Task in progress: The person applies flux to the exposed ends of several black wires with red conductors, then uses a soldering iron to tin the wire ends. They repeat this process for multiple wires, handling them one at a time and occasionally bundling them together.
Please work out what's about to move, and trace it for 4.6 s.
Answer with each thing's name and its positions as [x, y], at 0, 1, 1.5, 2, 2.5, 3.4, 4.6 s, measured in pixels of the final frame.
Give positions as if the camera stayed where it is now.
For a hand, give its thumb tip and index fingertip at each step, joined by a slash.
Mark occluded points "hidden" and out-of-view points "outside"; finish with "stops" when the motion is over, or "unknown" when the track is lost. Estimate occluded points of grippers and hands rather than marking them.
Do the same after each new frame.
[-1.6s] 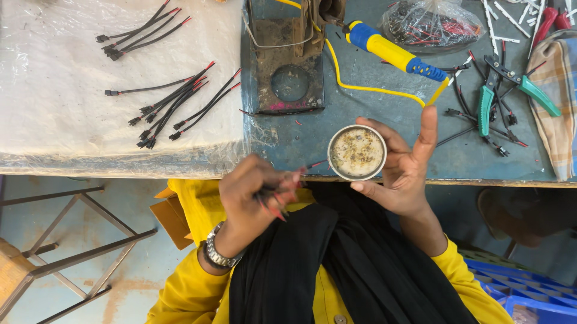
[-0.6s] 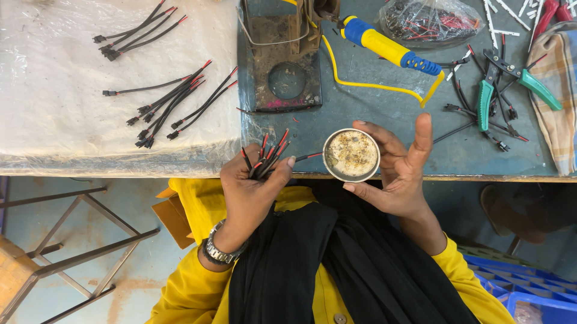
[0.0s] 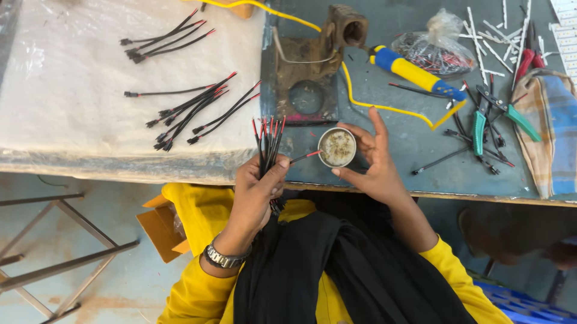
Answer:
small round metal flux tin: [337, 148] [325, 139] stops
bundle of black wires with red tips: [269, 164] [268, 168] [253, 177] [239, 182] [247, 177] [328, 138] [329, 136]
yellow and blue soldering iron: [385, 58] [403, 46] [450, 64] [473, 77] [500, 94] [476, 130] [474, 129]
left hand: [285, 164]/[287, 164] [285, 171]/[286, 172] [271, 172]/[270, 175] [259, 173]/[259, 174] [263, 170]/[262, 173] [356, 136]/[352, 143] [357, 133]/[352, 140]
right hand: [336, 171]/[373, 109] [399, 51]/[421, 25] [432, 49]/[434, 55] unknown

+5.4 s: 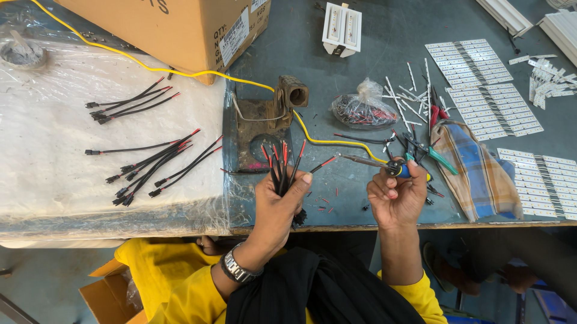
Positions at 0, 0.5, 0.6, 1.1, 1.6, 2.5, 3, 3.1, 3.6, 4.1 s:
bundle of black wires with red tips: [283, 182] [280, 185] [281, 185] [281, 187] [297, 187] stops
left hand: [306, 179]/[304, 184] [304, 181]/[301, 187] [304, 182]/[302, 187] [305, 183]/[303, 188] [320, 189]/[318, 193] [322, 188]/[319, 192] [312, 182]/[318, 186] stops

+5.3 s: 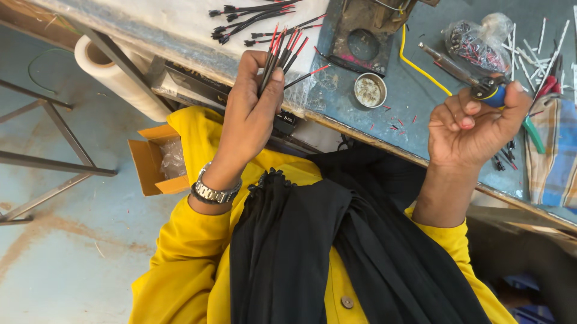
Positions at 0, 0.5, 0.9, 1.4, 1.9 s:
bundle of black wires with red tips: [272, 72] [268, 76] [272, 77] [291, 93] [282, 94]
yellow and blue soldering iron: [490, 92] [489, 86] [486, 92] [480, 107] [480, 122]
left hand: [280, 73]/[277, 71] [275, 74]/[269, 81] [277, 84]/[270, 81] [294, 95]/[290, 81] [283, 98]/[279, 80]
right hand: [518, 88]/[488, 93] [519, 83]/[487, 91] [509, 90]/[485, 95] [503, 109]/[484, 104] [502, 129]/[481, 123]

